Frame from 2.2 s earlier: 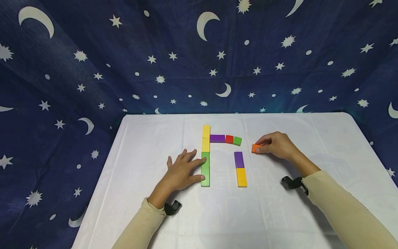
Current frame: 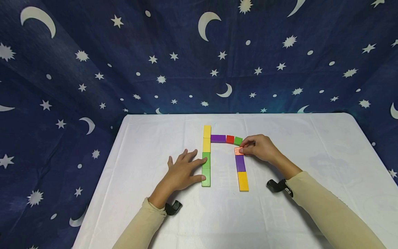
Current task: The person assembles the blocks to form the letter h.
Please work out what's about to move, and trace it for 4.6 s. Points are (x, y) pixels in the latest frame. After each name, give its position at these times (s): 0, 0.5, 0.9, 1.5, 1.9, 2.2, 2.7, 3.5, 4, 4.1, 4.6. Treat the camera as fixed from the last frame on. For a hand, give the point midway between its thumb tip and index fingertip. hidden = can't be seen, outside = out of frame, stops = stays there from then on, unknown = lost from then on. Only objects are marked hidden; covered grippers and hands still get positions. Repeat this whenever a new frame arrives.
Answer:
right hand: (242, 150) (243, 153) (243, 165) (244, 172) unknown

